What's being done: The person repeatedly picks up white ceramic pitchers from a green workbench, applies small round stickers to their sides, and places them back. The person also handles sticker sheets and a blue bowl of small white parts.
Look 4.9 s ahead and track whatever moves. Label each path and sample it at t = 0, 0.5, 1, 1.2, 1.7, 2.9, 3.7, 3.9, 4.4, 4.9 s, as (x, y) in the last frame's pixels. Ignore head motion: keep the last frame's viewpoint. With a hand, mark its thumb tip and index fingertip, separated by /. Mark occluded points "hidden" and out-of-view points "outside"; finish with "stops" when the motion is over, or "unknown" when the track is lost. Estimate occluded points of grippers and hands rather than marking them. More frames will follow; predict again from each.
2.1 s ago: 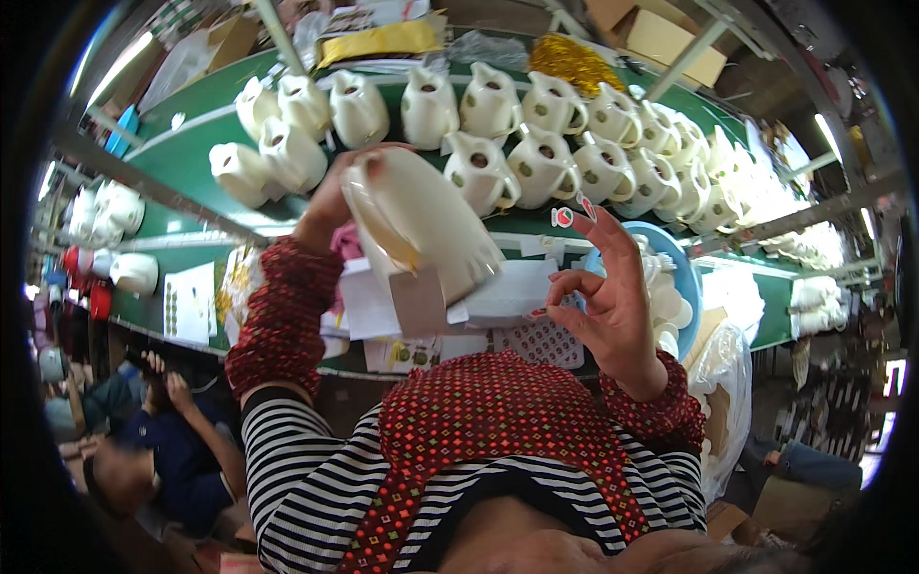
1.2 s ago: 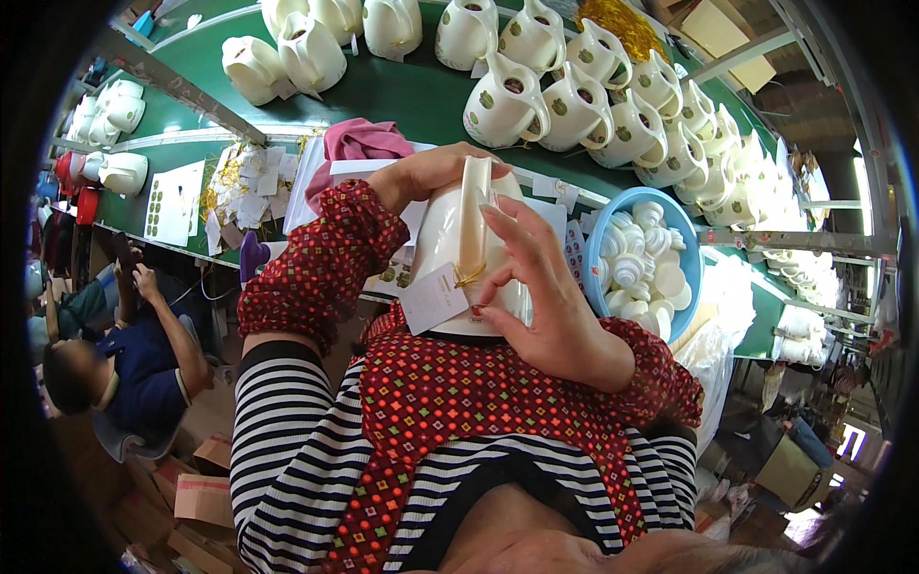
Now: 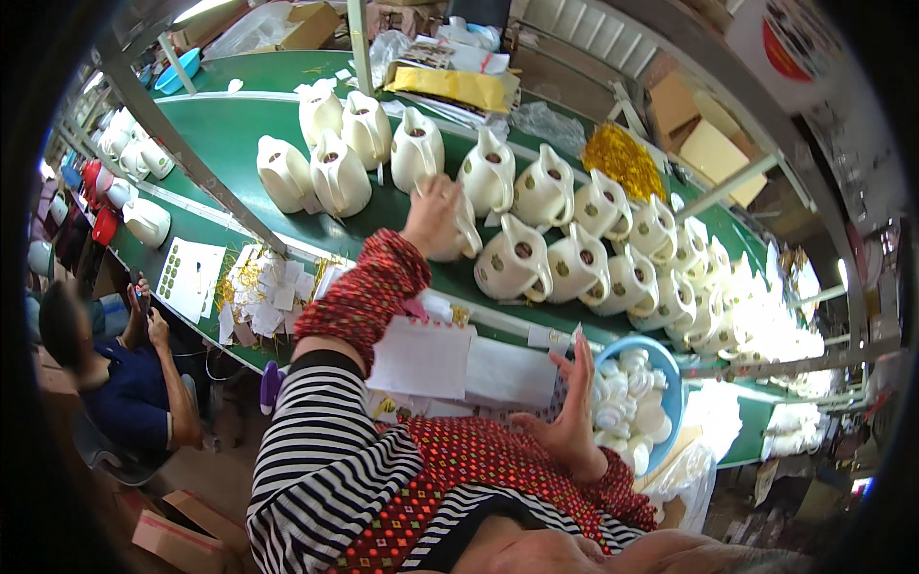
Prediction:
white pitcher with tag: (416, 149) (422, 150) (406, 157) (442, 227) (489, 394) (394, 158) (436, 158) stops
white pitcher with tag: (339, 177) (339, 177) (339, 177) (339, 177) (339, 177) (339, 177) (339, 177) (339, 177) (352, 206) (442, 328)
small red round sticker: hidden hidden (545, 356) (537, 364) (503, 457) hidden hidden hidden hidden hidden
small red round sticker: hidden hidden (587, 301) (577, 293) hidden hidden hidden hidden hidden (501, 423)
left hand: (453, 220)/(460, 185) (420, 158)/(423, 137) (406, 146)/(398, 132) (421, 171)/(428, 172) (510, 328)/(509, 343) (403, 146)/(394, 126) (384, 159)/(397, 122) (333, 185)/(349, 140) (355, 196)/(344, 159) (431, 250)/(459, 245)
right hand: (508, 420)/(579, 341) (537, 376)/(577, 324) (553, 361)/(582, 317) (546, 365)/(583, 297) (511, 455)/(545, 383) (510, 420)/(573, 349) (519, 377)/(559, 326) (514, 380)/(544, 331) (525, 390)/(532, 385) (504, 423)/(517, 380)

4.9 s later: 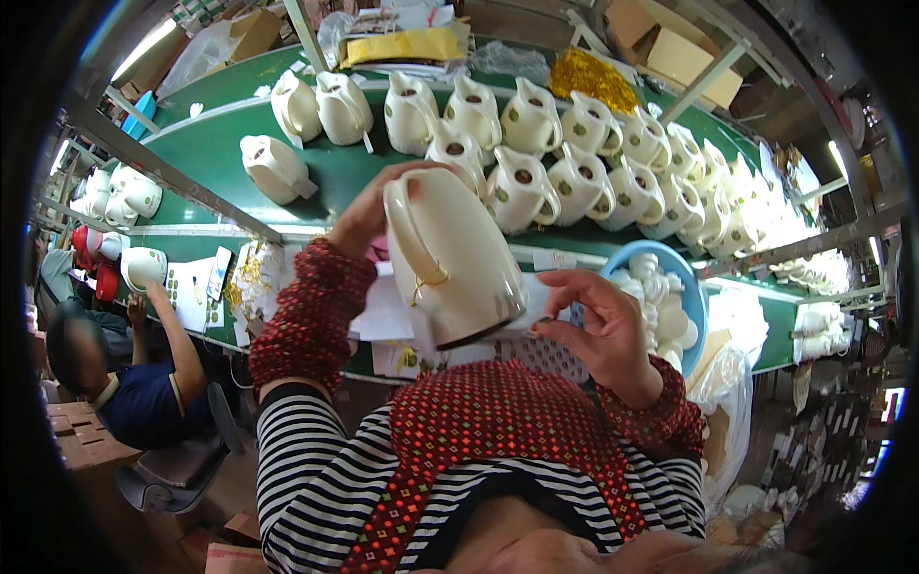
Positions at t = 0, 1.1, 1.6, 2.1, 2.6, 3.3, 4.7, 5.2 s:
white pitcher with tag: (454, 258) (490, 336) (382, 186) (398, 167) (407, 165) stops
sheet of red round stickers: (381, 306) (381, 306) (381, 306) (381, 306) (387, 266) (286, 387) (466, 401) (445, 411)
white spray bottle with purple nozzle: (315, 343) (315, 343) (315, 343) (315, 343) (315, 343) (315, 343) (373, 385) (410, 346)
small red round sticker: (534, 331) (501, 393) (425, 240) hidden hidden hidden hidden hidden
left hand: (425, 182)/(452, 176) (502, 266)/(513, 265) (370, 151)/(372, 109) (405, 167)/(402, 125) (404, 268)/(401, 254) (347, 458)/(339, 460) (410, 383)/(393, 381) (437, 349)/(417, 337)
right hand: (537, 332)/(539, 282) (500, 377)/(525, 313) (522, 366)/(562, 277) (515, 335)/(531, 287) (422, 278)/(424, 246) (433, 289)/(403, 279) (477, 386)/(484, 383) (464, 400)/(469, 395)

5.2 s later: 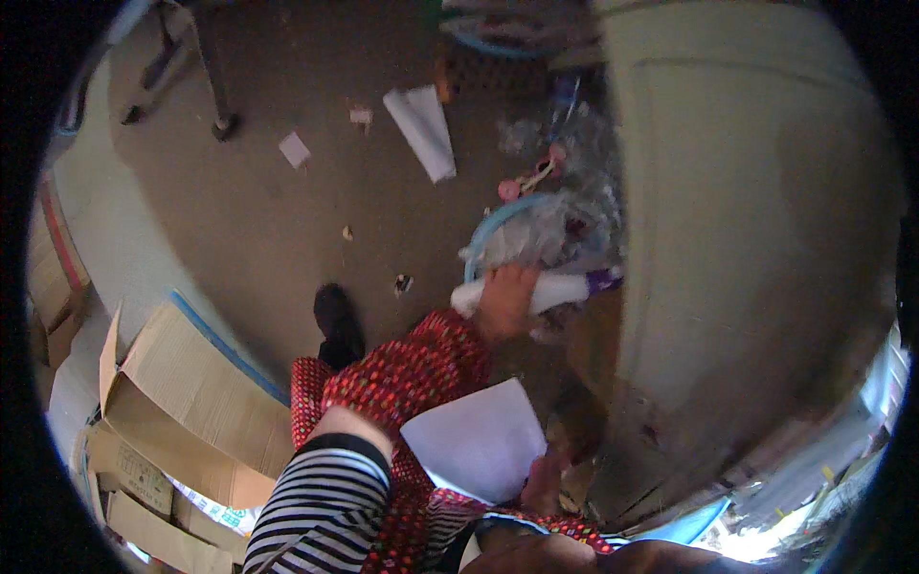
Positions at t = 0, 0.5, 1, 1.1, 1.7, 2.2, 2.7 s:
sheet of red round stickers: (477, 442) outside outside outside hidden hidden hidden
left hand: (526, 315)/(527, 268) (456, 537)/(394, 537) unknown
right hand: (523, 457)/(520, 443) outside outside/(749, 571) outside/(764, 563) unknown

